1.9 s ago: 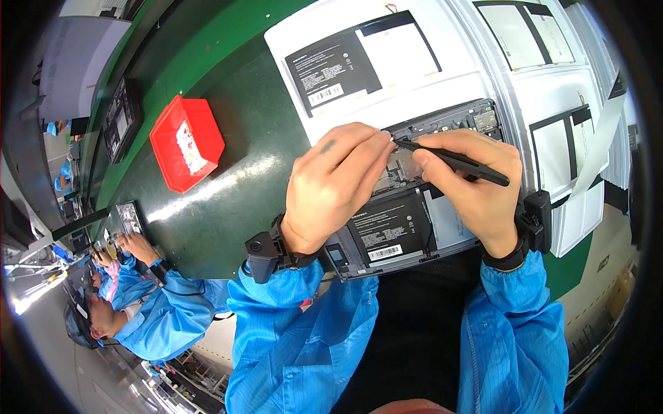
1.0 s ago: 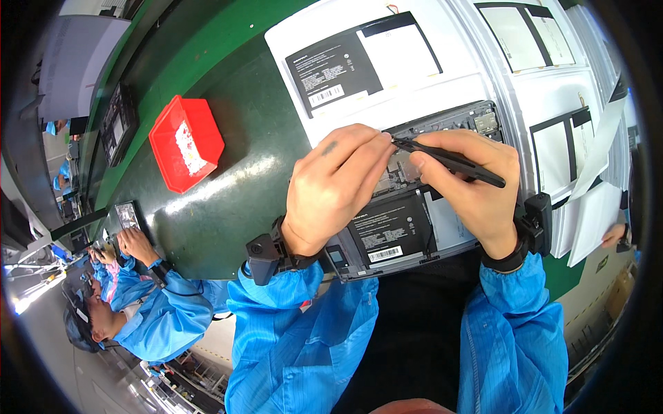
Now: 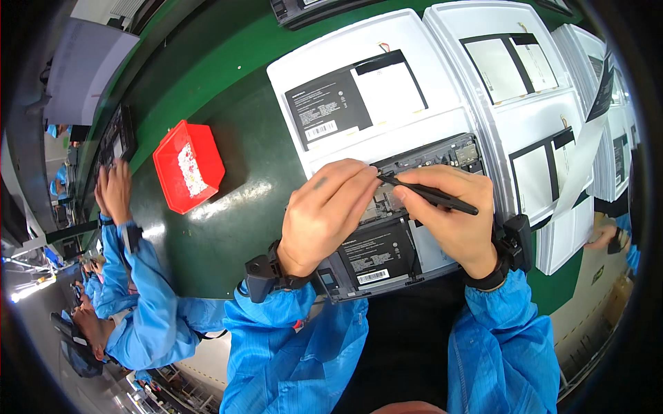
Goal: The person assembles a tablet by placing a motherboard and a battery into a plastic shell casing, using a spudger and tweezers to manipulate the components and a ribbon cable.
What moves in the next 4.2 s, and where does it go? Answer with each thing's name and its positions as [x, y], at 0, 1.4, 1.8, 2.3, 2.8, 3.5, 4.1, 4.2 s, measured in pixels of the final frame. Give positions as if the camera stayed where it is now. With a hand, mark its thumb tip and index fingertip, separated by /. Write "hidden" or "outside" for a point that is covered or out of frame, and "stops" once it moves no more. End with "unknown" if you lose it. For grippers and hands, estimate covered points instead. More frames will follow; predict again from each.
black tweezers: [430, 194] [445, 210] [467, 198] [456, 172] [450, 184] [451, 172] [447, 168] [448, 167]
left hand: [369, 186]/[372, 173] [364, 202]/[373, 187] [222, 197]/[204, 192] [291, 199]/[283, 177] [382, 182]/[382, 166] [375, 181]/[374, 171] [374, 170]/[373, 161] [371, 177]/[377, 165]
right hand: [402, 195]/[407, 180] [413, 219]/[417, 198] [435, 197]/[438, 174] [429, 179]/[427, 154] [422, 188]/[424, 168] [421, 177]/[419, 161] stops

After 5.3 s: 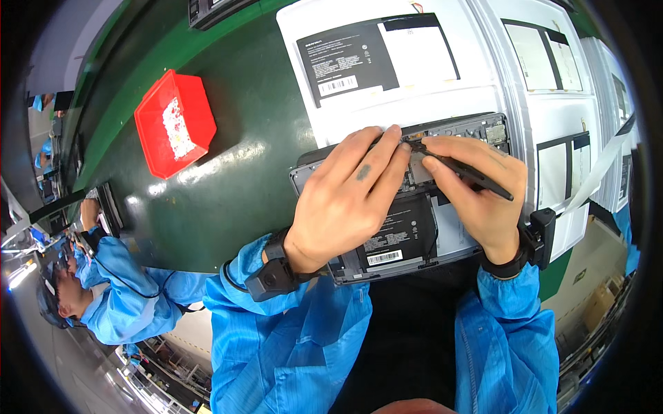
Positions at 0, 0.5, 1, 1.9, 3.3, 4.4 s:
black tweezers: [463, 170] [455, 175] [468, 166] [475, 172] [572, 148] [558, 141]
open tablet casing with motherboard and battery: [412, 200] [412, 200] [412, 200] [412, 200] [388, 204] outside
open tablet casing with motherboard and battery: [220, 8] [220, 8] [220, 8] [220, 8] [220, 8] [198, 1]
left hand: [377, 173]/[399, 150] [375, 170]/[399, 146] [379, 171]/[398, 149] [379, 175]/[398, 151] [301, 216]/[283, 182] [153, 25]/[156, 45]
right hand: [432, 165]/[434, 146] [429, 163]/[430, 148] [436, 163]/[440, 141] [439, 169]/[442, 142] [556, 142]/[555, 121] [545, 131]/[542, 120]

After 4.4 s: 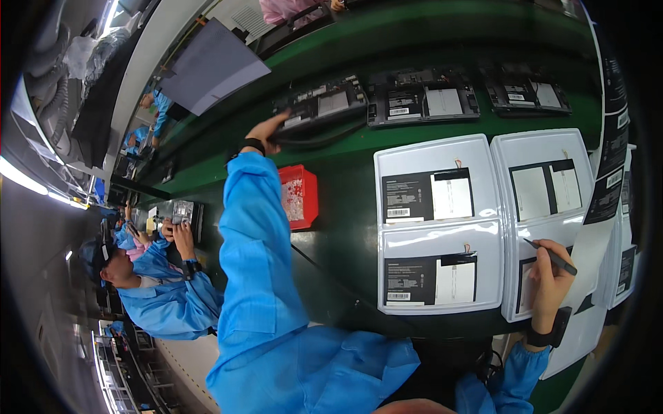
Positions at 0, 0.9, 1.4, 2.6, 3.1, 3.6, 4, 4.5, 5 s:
black tweezers: [552, 257] [520, 261] [534, 289] [452, 266] [453, 264] [452, 264] [454, 263] [458, 264] [466, 263]
open tablet casing with motherboard and battery: [321, 107] [406, 268] [423, 288] stops
left hand: [286, 112]/[283, 128] [337, 293]/[340, 278] [381, 281]/[369, 250] [405, 259]/[411, 249] [408, 258]/[414, 248] [409, 258]/[415, 248] [409, 257]/[413, 248] [409, 261]/[413, 251] [287, 213]/[286, 204]
right hand: [541, 250]/[541, 242] [516, 248]/[506, 250] [523, 278]/[521, 258] [431, 265]/[437, 251] [431, 262]/[437, 251] [429, 262]/[435, 251] [433, 262]/[437, 252] [436, 266]/[436, 253] [446, 263]/[451, 252]

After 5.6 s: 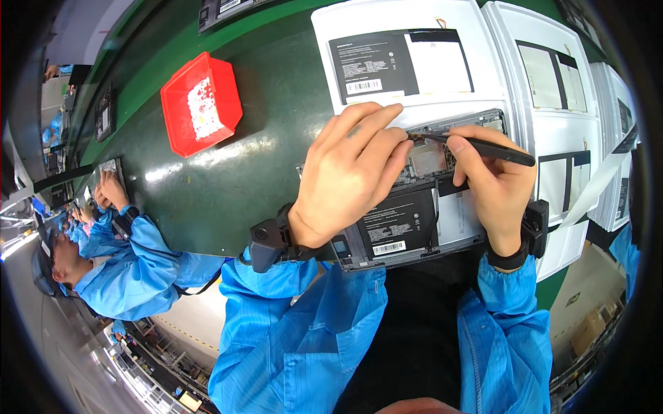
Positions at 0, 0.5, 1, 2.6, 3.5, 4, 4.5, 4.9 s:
black tweezers: [481, 148] [480, 141] [480, 138] [465, 151] [486, 132] [572, 165] [548, 167] [555, 177]
open tablet casing with motherboard and battery: [414, 190] [414, 190] [414, 190] [414, 190] [414, 190] [414, 183] [274, 52] [180, 7]
left hand: [398, 148]/[399, 134] [401, 147]/[399, 134] [401, 147]/[401, 134] [383, 167]/[403, 142] [365, 164]/[377, 135] [343, 220]/[336, 205] [141, 102]/[163, 76] [120, 35]/[133, 34]
right hand: [451, 146]/[450, 130] [452, 140]/[449, 127] [451, 136]/[448, 124] [434, 154]/[434, 136] [466, 136]/[466, 123] [558, 157]/[557, 144] [538, 168]/[536, 155] [543, 170]/[545, 162]

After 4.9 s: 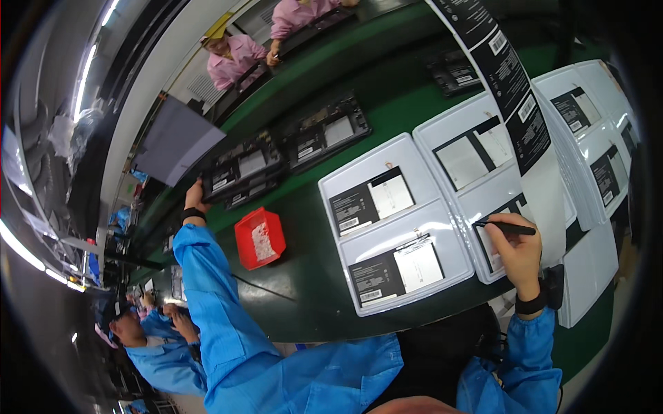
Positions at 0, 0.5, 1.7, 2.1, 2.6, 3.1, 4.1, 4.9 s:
black tweezers: [506, 227] [509, 227] [492, 284] [448, 265] [413, 244] [407, 247] [405, 244] [412, 245]
open tablet casing with motherboard and battery: [242, 166] [247, 179] stops
open tablet casing with motherboard and battery: [325, 131] [319, 134] [380, 260] [390, 275] stops
left hand: [200, 174]/[209, 175] [289, 144]/[279, 155] [323, 296]/[319, 283] [343, 262]/[327, 250] [373, 247]/[373, 238] [370, 251]/[369, 242] stops
right hand: [491, 228]/[492, 221] [491, 229]/[493, 219] [463, 291]/[473, 269] [425, 269]/[428, 254] [394, 250]/[396, 237] [388, 253]/[391, 239] [387, 250]/[388, 239] [396, 252]/[395, 237]

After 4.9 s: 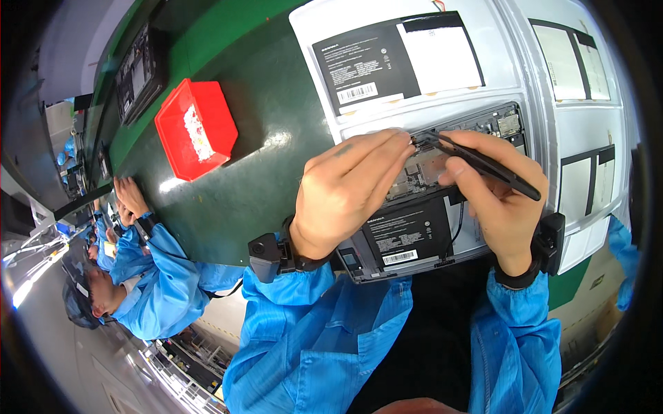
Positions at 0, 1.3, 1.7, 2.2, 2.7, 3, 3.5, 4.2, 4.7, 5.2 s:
black tweezers: [485, 166] [471, 167] [470, 164] [492, 175] [476, 172] [491, 155] [489, 154] [494, 151] [489, 150] [487, 148]
left hand: [400, 152]/[403, 139] [399, 152]/[405, 136] [398, 150]/[403, 135] [375, 166]/[390, 154] [365, 158]/[353, 125] [414, 142]/[418, 127] [399, 146]/[402, 132] [408, 150]/[407, 137] [395, 138]/[388, 128] [392, 163]/[417, 139]
right hand: [452, 168]/[452, 139] [447, 167]/[449, 141] [441, 165]/[444, 142] [464, 181]/[465, 151] [449, 165]/[456, 143] [465, 153]/[467, 130] [462, 154]/[464, 132] [466, 147]/[469, 129] [459, 146]/[461, 127] [458, 146]/[460, 127]

